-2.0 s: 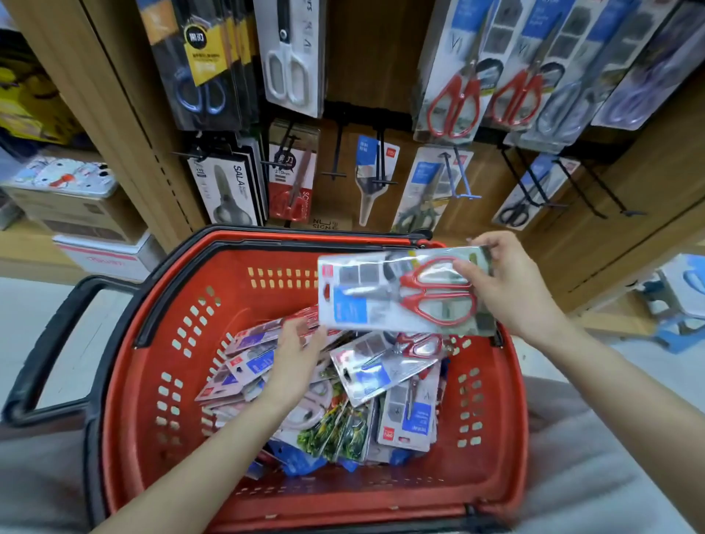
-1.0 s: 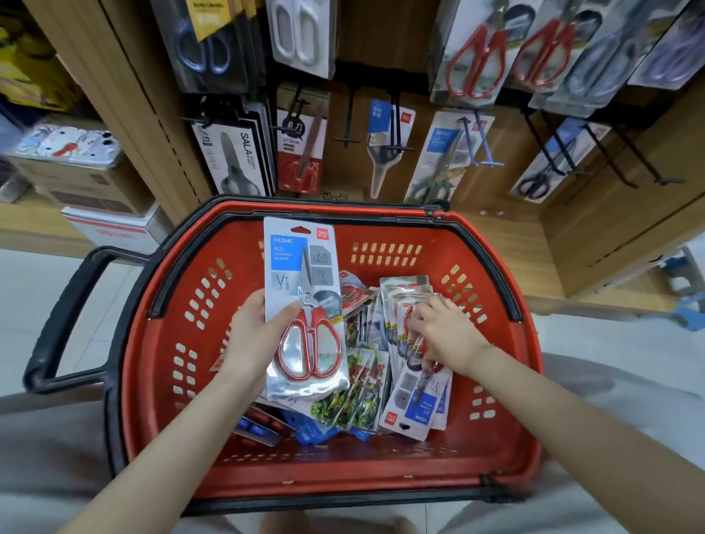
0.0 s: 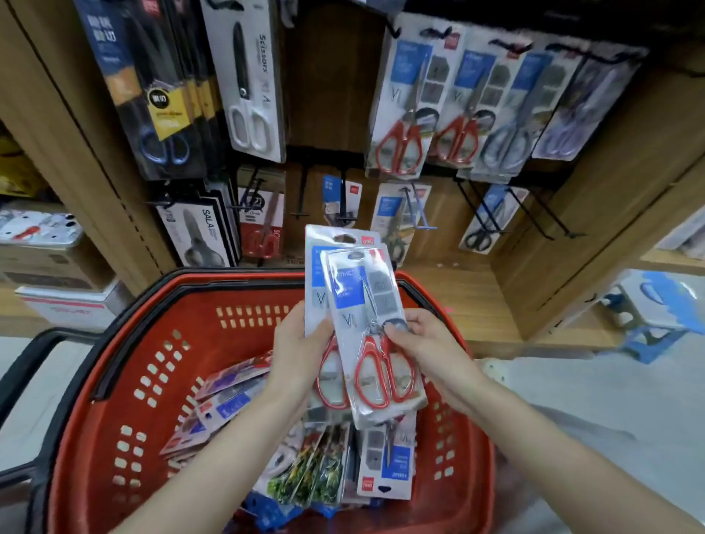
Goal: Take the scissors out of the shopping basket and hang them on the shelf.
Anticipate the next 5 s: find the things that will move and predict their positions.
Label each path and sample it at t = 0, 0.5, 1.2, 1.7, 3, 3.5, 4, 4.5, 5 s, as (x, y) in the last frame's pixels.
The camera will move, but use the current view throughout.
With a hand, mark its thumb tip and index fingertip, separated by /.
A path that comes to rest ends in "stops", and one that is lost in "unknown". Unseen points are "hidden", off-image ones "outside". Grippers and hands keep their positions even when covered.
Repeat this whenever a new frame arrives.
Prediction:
packaged red-handled scissors: (322, 319) (371, 236) (374, 214) (370, 210) (442, 145) (426, 128) (415, 108) stops
packaged red-handled scissors: (372, 334) (509, 174) (496, 130) (485, 112) (470, 108) stops
packaged red-handled scissors: (388, 451) (388, 451) (388, 451) (388, 451) (388, 451) (388, 451) (388, 451) (385, 427) (385, 430)
left hand: (342, 306)/(345, 299) (369, 211)/(382, 216) (376, 180)/(390, 182) (371, 174)/(383, 177) (394, 96)/(384, 79) (376, 89)/(380, 88) (329, 214)/(324, 214) (277, 365)/(278, 339) (272, 382)/(271, 370)
right hand: (381, 329)/(378, 324) (524, 158)/(517, 151) (512, 113)/(506, 107) (494, 110)/(493, 124) (476, 58)/(464, 80) (455, 61)/(449, 73) (432, 166)/(435, 160) (366, 370)/(366, 339) (379, 374)/(379, 368)

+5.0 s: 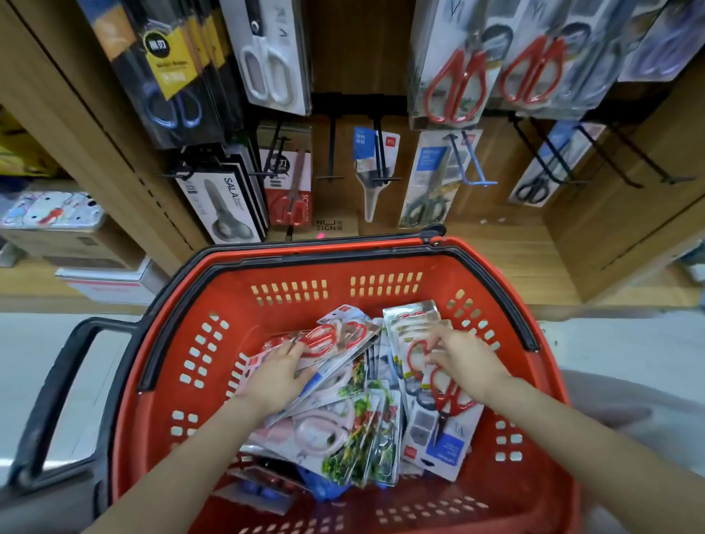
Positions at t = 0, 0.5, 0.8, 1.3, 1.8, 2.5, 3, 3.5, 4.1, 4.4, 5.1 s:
packaged red-handled scissors: (444, 421) (415, 317) (354, 317) (261, 344) (271, 355) (362, 313) (508, 170) (498, 121) (486, 114) (501, 93) (529, 94)
packaged red-handled scissors: hidden (383, 380) (383, 380) (395, 353) (402, 323) (438, 312) (593, 121) (606, 39) (604, 66) (565, 178) (620, 85)
left hand: (314, 363)/(311, 349) (335, 356)/(336, 348) (318, 322)/(333, 315) (267, 338)/(261, 318) (274, 344)/(268, 326) (350, 289)/(363, 272) (477, 153)/(488, 142) (470, 108)/(477, 107) (458, 98)/(468, 79) (476, 71)/(497, 3) (507, 43)/(508, 4)
right hand: (429, 353)/(428, 347) (464, 244)/(457, 243) (430, 294)/(418, 285) (394, 360)/(376, 313) (396, 325)/(408, 312) (449, 298)/(438, 283) (631, 70)/(598, 95) outside outside/(634, 25) (580, 112)/(563, 136) outside/(648, 19)

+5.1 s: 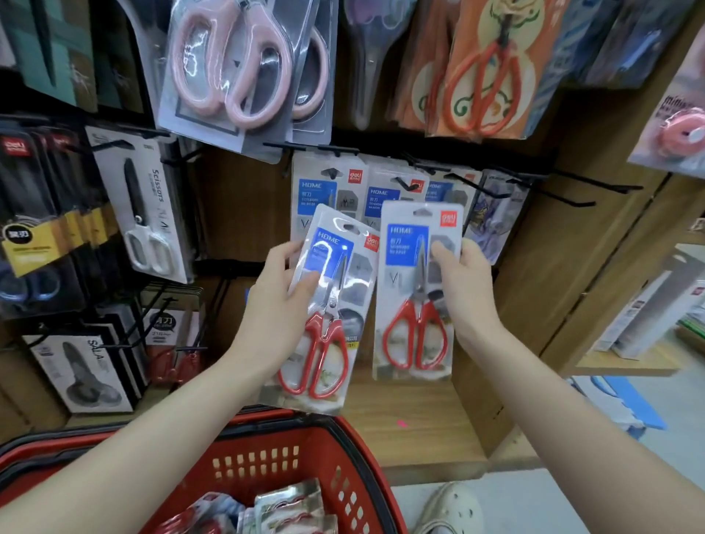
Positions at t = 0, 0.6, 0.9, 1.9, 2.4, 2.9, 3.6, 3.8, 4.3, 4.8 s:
packaged red-handled scissors: (326, 308) (307, 316) (303, 316) (421, 284) (414, 262) (398, 251) (375, 246) stops
packaged red-handled scissors: (418, 291) (407, 261) (397, 240) (376, 213) (376, 213) hidden hidden hidden hidden hidden
left hand: (314, 266)/(315, 239) (291, 274)/(295, 271) (286, 273)/(292, 273) (305, 248)/(299, 226) (304, 219)/(292, 204) (302, 217)/(296, 208) (224, 435)/(235, 426) (179, 522)/(193, 509) outside/(163, 528) outside
right hand: (430, 240)/(425, 249) (421, 216)/(421, 218) (404, 205)/(415, 222) (444, 217)/(431, 230) (432, 191)/(426, 206) (419, 193)/(416, 206) (332, 392)/(330, 383) (279, 505)/(279, 475) outside (275, 502)/(299, 462)

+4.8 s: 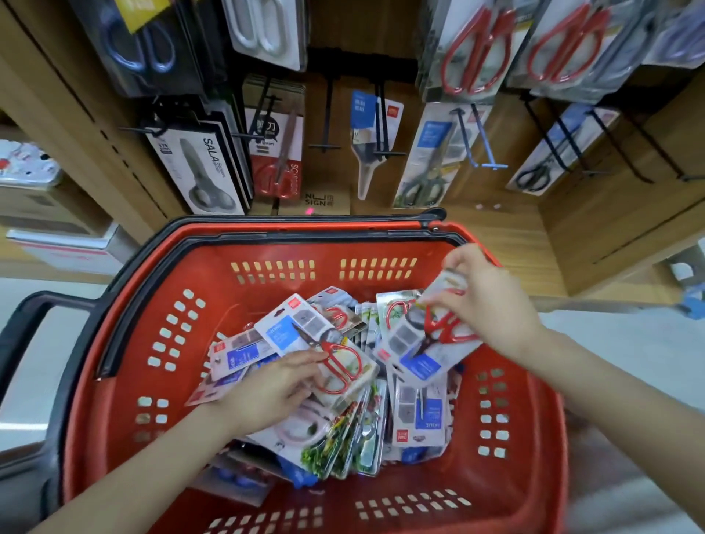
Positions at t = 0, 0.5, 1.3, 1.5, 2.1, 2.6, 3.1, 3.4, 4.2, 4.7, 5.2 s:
packaged red-handled scissors: (432, 328) (306, 330) (237, 348) (279, 344) (451, 255) (507, 122) (495, 115) (487, 113) (528, 72) (695, 43) (631, 26)
packaged red-handled scissors: (316, 349) (320, 344) (328, 336) (351, 328) (537, 255) outside outside outside outside stops
left hand: (312, 385)/(322, 391) (297, 311)/(306, 298) (227, 331)/(237, 319) (272, 319)/(281, 309) (449, 233)/(461, 216) (488, 92)/(485, 82) (490, 80)/(477, 76) (485, 74)/(475, 70) (538, 14)/(537, 4) outside outside
right hand: (421, 294)/(444, 265) (363, 321)/(365, 324) (349, 342)/(358, 329) (368, 347)/(374, 326) (522, 196)/(502, 206) outside outside outside outside outside outside

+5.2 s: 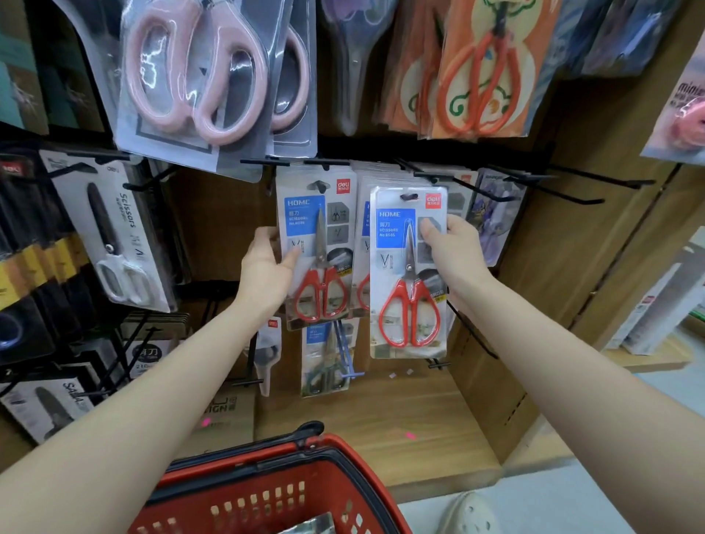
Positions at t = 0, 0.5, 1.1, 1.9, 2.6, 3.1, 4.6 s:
packaged red-handled scissors: (409, 273) (396, 248) (382, 259) stops
left hand: (294, 242)/(280, 226) (275, 244)/(272, 230) outside outside outside outside outside
right hand: (420, 218)/(413, 223) (412, 224)/(422, 229) (286, 517)/(285, 492) outside outside outside outside

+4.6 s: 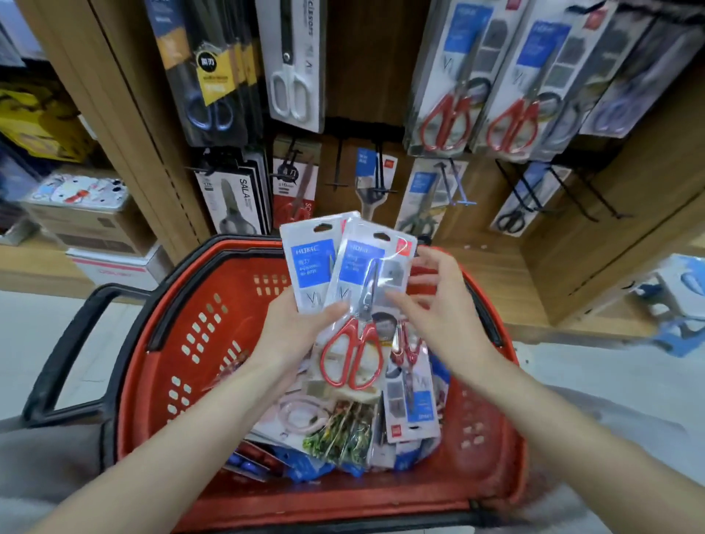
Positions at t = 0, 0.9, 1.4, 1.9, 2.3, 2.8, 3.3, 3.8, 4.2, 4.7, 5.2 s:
packaged red-handled scissors: (314, 275) (452, 147) (454, 150) (449, 150) (458, 150) (539, 159) (566, 103) (552, 111) (542, 90) (538, 84) (538, 84)
packaged red-handled scissors: (361, 310) (611, 51) (615, 56) (571, 59) outside outside outside outside hidden hidden hidden
left hand: (344, 302)/(341, 280) (444, 130)/(453, 123) (451, 126)/(454, 121) (449, 120)/(454, 119) (463, 118)/(462, 112) (514, 144)/(520, 130) (528, 35)/(517, 27) (542, 6)/(518, 35) (528, 54)/(525, 28) (405, 258)/(401, 256) (309, 354)/(305, 328)
right hand: (382, 287)/(405, 254) (607, 28)/(594, 41) (608, 44)/(605, 49) (570, 34)/(573, 54) (574, 59)/(586, 52) (583, 111)/(562, 111) (617, 25)/(601, 33) (599, 29)/(586, 44) (586, 33)/(597, 44) (469, 234)/(469, 223) (388, 338)/(389, 302)

